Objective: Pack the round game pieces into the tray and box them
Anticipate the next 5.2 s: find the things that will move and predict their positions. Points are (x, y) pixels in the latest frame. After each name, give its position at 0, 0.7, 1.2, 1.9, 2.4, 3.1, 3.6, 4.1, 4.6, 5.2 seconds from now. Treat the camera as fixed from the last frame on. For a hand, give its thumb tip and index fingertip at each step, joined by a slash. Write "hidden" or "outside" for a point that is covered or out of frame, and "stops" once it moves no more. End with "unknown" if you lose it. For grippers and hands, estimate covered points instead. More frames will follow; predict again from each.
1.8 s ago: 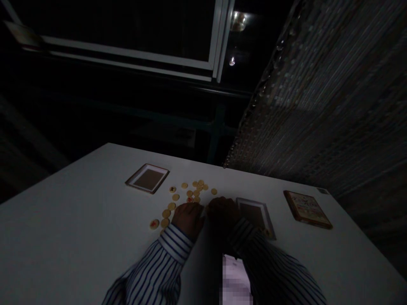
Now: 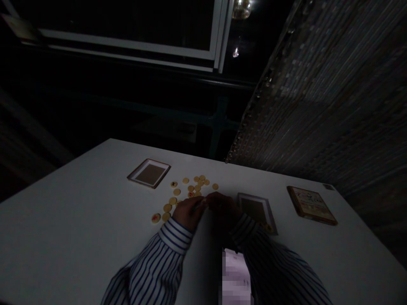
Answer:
round wooden piece with black character: hidden hidden hidden (188, 225) (188, 225) (189, 221) (197, 216) (200, 215) (203, 215) (201, 211)
left hand: (204, 204)/(204, 199) (200, 202)/(201, 200) (194, 197)/(194, 194) (181, 190)/(180, 187) (176, 213)/(177, 206) (184, 225)/(192, 220) (192, 220)/(197, 216) (199, 220)/(203, 215) (199, 217)/(203, 211) (204, 221)/(209, 218)

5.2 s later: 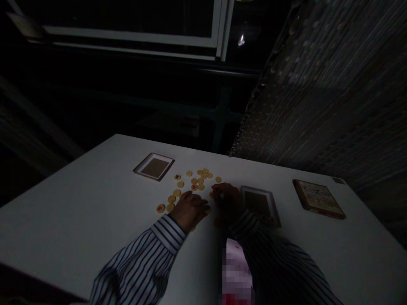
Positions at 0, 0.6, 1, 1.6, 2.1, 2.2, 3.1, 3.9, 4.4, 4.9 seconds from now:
round wooden piece with black character: (204, 204) (201, 200) (195, 192) (198, 198) (200, 205) (199, 208) hidden hidden (199, 210) (199, 210)
round wooden piece with red character: (191, 226) (191, 226) (191, 226) (191, 226) (191, 226) (191, 226) (190, 225) (193, 209) (192, 216) (191, 219)
left hand: (207, 213)/(212, 210) (202, 204)/(205, 199) (195, 195)/(196, 191) (195, 196)/(197, 192) (185, 194)/(185, 191) (179, 194)/(180, 191) (177, 210)/(184, 198) (193, 217)/(195, 205) (193, 221)/(194, 209) (192, 223)/(192, 213)
right hand: (216, 190)/(212, 188) (214, 192)/(211, 189) (209, 196)/(205, 193) (200, 204)/(198, 195) (200, 209)/(201, 203) (200, 211)/(200, 205) (193, 228)/(192, 225) (196, 209)/(197, 209) (204, 197)/(203, 200) (210, 191)/(209, 193)

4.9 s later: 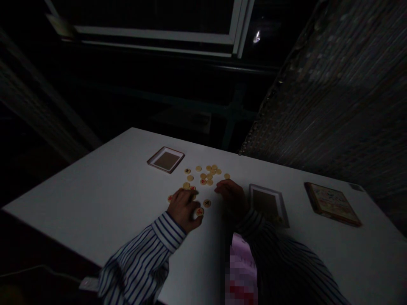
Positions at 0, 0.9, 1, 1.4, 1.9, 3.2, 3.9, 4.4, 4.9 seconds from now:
round wooden piece with red character: hidden hidden (225, 218) (226, 210) (228, 200) (225, 209) (223, 213) (223, 213) hidden
left hand: (200, 214)/(201, 206) (229, 220)/(233, 211) (227, 221)/(232, 213) (225, 223)/(229, 217) (224, 204)/(225, 199) (217, 198)/(217, 193) (216, 197)/(217, 193) (216, 198)/(219, 195) (218, 200)/(220, 194)
right hand: (219, 186)/(217, 188) (241, 193)/(238, 193) (240, 193)/(237, 194) (238, 196)/(234, 197) (236, 199)/(231, 200) (226, 211)/(224, 206) (234, 205)/(233, 206) (225, 210)/(233, 203) (226, 208)/(228, 200)

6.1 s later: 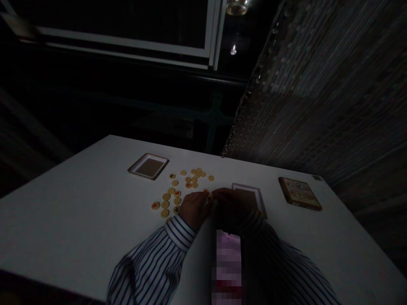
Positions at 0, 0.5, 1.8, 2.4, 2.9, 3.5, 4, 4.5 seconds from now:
round wooden piece with black character: (209, 197) (209, 198) (231, 188) (231, 198) (234, 199) (236, 197) (235, 196) (233, 195)
left hand: (209, 202)/(210, 194) (210, 203)/(209, 194) (234, 192)/(231, 186) (233, 201)/(231, 195) (236, 203)/(232, 198) (239, 200)/(237, 196) (237, 200)/(233, 196) (234, 196)/(232, 194)
right hand: (216, 195)/(212, 197) (231, 188)/(228, 186) (249, 189)/(243, 184) (249, 189)/(244, 184) (244, 196)/(240, 191) (240, 199)/(238, 196) (239, 199)/(237, 196) (237, 200)/(233, 196)

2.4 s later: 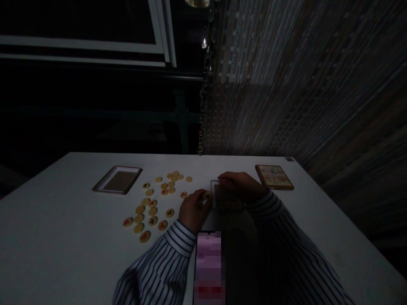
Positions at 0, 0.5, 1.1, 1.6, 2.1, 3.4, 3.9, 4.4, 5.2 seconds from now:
left hand: (209, 200)/(207, 194) (212, 201)/(208, 197) (212, 198)/(212, 194) (212, 197)/(209, 194) (208, 195)/(208, 193) (213, 211)/(212, 198) (211, 211)/(212, 199) (211, 209)/(212, 201) (210, 204)/(208, 195)
right hand: (222, 184)/(218, 180) (219, 192)/(215, 188) (215, 196)/(213, 193) (214, 196)/(212, 194) (212, 198)/(209, 194) (217, 203)/(219, 203) unknown

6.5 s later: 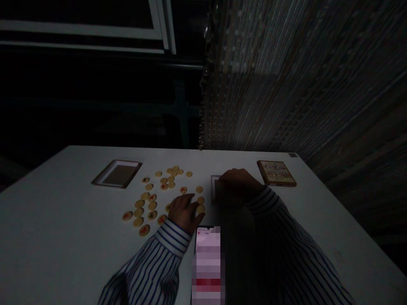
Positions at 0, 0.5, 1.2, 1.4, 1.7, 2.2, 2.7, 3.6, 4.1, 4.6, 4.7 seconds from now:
round wooden piece with red character: (200, 209) (194, 202) (192, 195) (191, 196) (191, 197) (194, 190) (190, 195) (178, 200) (178, 201) hidden hidden
left hand: (201, 213)/(199, 205) (195, 205)/(194, 197) (191, 198)/(192, 194) (190, 198)/(192, 195) (189, 197)/(192, 198) (181, 194)/(180, 189) (192, 203)/(190, 191) (179, 201)/(176, 198) (180, 202)/(175, 199) (186, 200)/(182, 190) (189, 200)/(185, 190)
right hand: (224, 184)/(221, 183) (218, 190)/(215, 187) (207, 194)/(206, 195) (200, 197)/(196, 193) (194, 200)/(192, 198) (197, 191)/(194, 190) (193, 196)/(190, 195) (200, 199)/(199, 193) (201, 204)/(202, 202) (198, 197)/(198, 196) (196, 195)/(196, 195)

